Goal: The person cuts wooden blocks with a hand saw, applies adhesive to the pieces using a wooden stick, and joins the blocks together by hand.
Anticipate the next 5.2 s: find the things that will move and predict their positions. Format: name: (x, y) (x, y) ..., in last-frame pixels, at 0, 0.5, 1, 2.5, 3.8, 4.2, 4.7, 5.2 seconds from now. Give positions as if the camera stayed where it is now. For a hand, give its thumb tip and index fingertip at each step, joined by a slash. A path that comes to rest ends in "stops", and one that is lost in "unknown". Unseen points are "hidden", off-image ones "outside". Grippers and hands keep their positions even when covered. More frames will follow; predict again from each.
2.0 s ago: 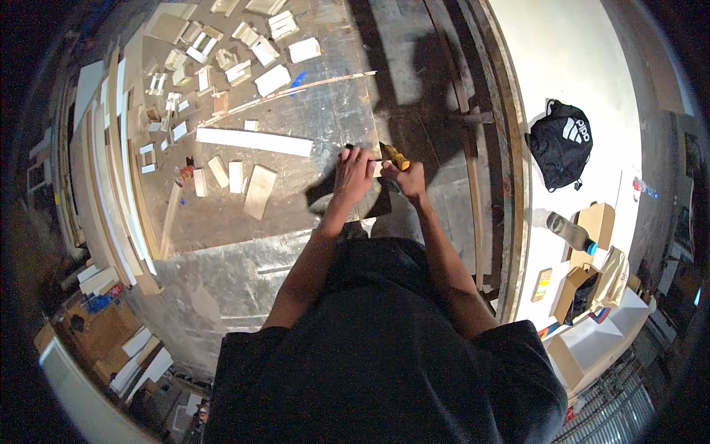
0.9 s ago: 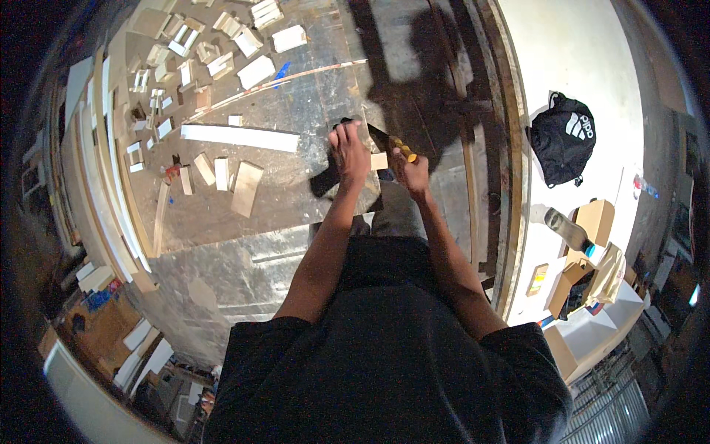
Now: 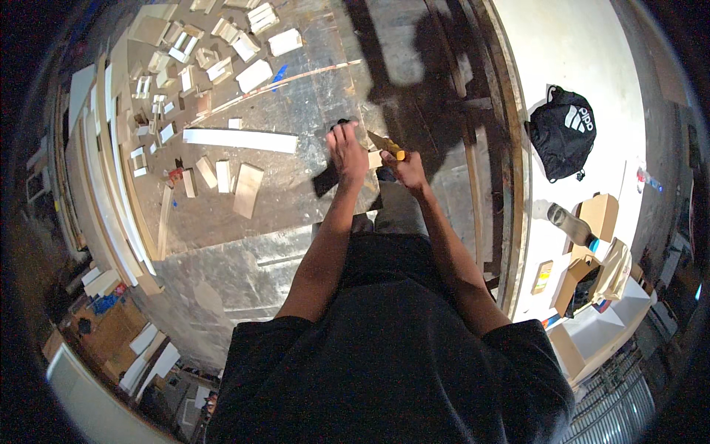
hand saw with yellow handle: (387, 145) (392, 145) (394, 153) (321, 173) (260, 189) stops
small narrow wooden block: (374, 160) (376, 155) (349, 176) (195, 217) (151, 240) (154, 254) (147, 272) (143, 285)
wide wooden block: (247, 191) (247, 191) (247, 191) (247, 191) (190, 213) (160, 243) (156, 266) (144, 288)
left hand: (354, 140)/(356, 124) (382, 152)/(376, 135) (350, 173)/(356, 169) (192, 214)/(199, 208) (148, 249)/(152, 231) (157, 267)/(157, 249) (147, 280)/(146, 264) (144, 297)/(150, 286)
right hand: (382, 153)/(385, 160) (384, 153)/(387, 158) (388, 167)/(398, 181) (310, 225)/(319, 219) (205, 239)/(209, 210) (182, 270)/(174, 222) (183, 294)/(168, 247) (170, 322)/(158, 266)

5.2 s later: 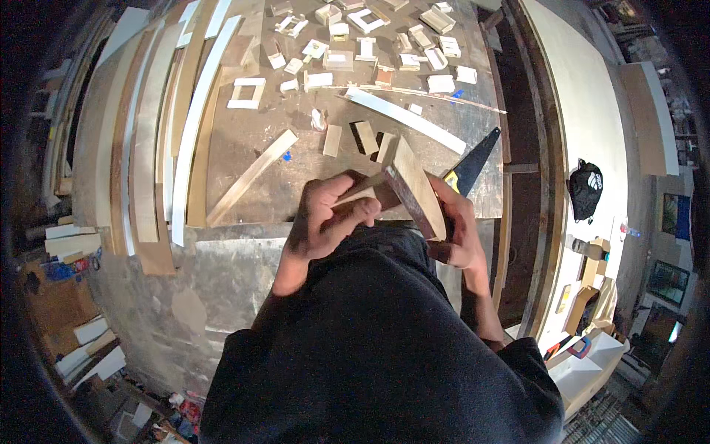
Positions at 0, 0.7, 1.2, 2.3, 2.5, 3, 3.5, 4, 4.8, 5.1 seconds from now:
small narrow wooden block: (368, 194) (351, 204) (375, 213) (365, 176) (357, 157) (346, 162) (359, 163) (341, 159) (351, 201) (351, 207)
wide wooden block: (415, 189) (412, 215) (423, 210) (416, 168) (399, 174) (401, 183) (386, 166) (418, 167) (425, 193) (412, 207)
left hand: (381, 209)/(372, 203) (342, 212)/(348, 200) (382, 219)/(376, 220) (380, 221)/(368, 147) (377, 180)/(364, 161) (317, 138)/(354, 141) (337, 138)/(357, 157) (315, 144)/(337, 146) (338, 220)/(356, 205) (358, 239)/(358, 211)
right hand: (432, 252)/(415, 177) (423, 260)/(407, 211) (440, 270)/(421, 197) (393, 220)/(423, 146) (381, 228)/(409, 150) (389, 231)/(407, 160) (374, 228)/(387, 149) (402, 221)/(419, 151) (433, 263)/(424, 166) (436, 276)/(413, 178)

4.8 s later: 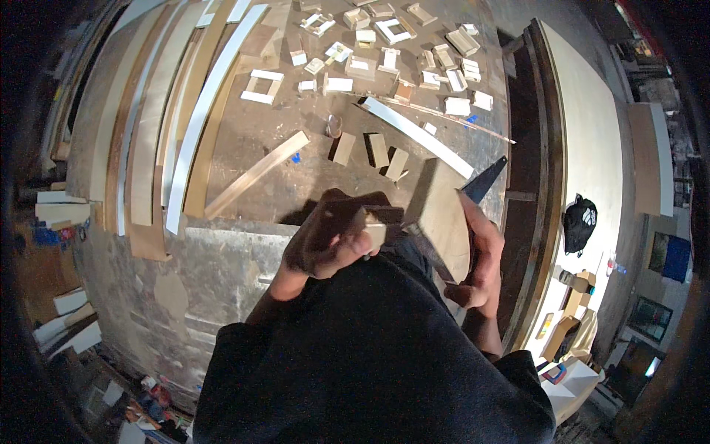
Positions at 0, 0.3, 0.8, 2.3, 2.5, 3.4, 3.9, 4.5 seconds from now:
small narrow wooden block: (377, 225) (370, 227) (384, 245) (335, 227) (302, 237) (303, 175) (313, 172) (299, 186)
wide wooden block: (439, 219) (425, 232) (407, 187) (409, 202) (422, 181) (406, 159) (420, 176) (420, 176)
left hand: (366, 244)/(380, 228) (375, 260)/(377, 231) (394, 237)/(398, 253) (336, 246)/(342, 230) (309, 280)/(307, 215) (272, 155)/(323, 157) (275, 149)/(325, 143) (270, 177)/(301, 141)
right hand: (445, 291)/(446, 196) (446, 302)/(434, 207) (442, 251)/(432, 176) (437, 272)/(417, 185) (438, 252)/(429, 161) (416, 236)/(420, 142) (428, 254)/(429, 157) (400, 260)/(435, 150)

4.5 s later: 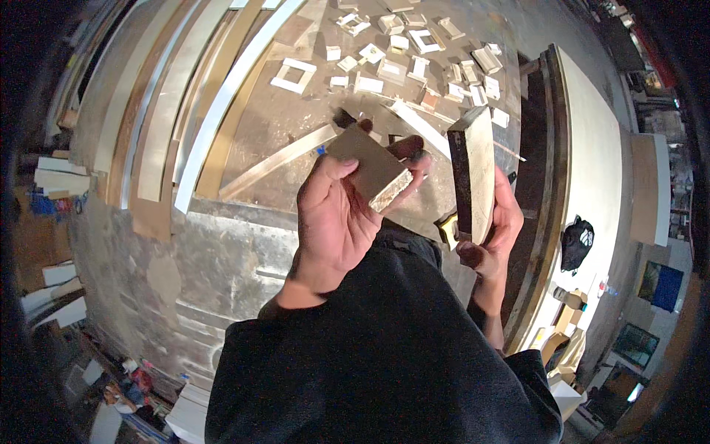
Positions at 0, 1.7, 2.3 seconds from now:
small narrow wooden block: (369, 166) (414, 180) (398, 138)
wide wooden block: (472, 174) (441, 196) (436, 180)
left hand: (345, 153)/(374, 126) (418, 199)/(409, 177) (407, 147)/(394, 132)
right hand: (452, 245)/(480, 155) (451, 232)/(446, 184) (451, 223)/(449, 169)

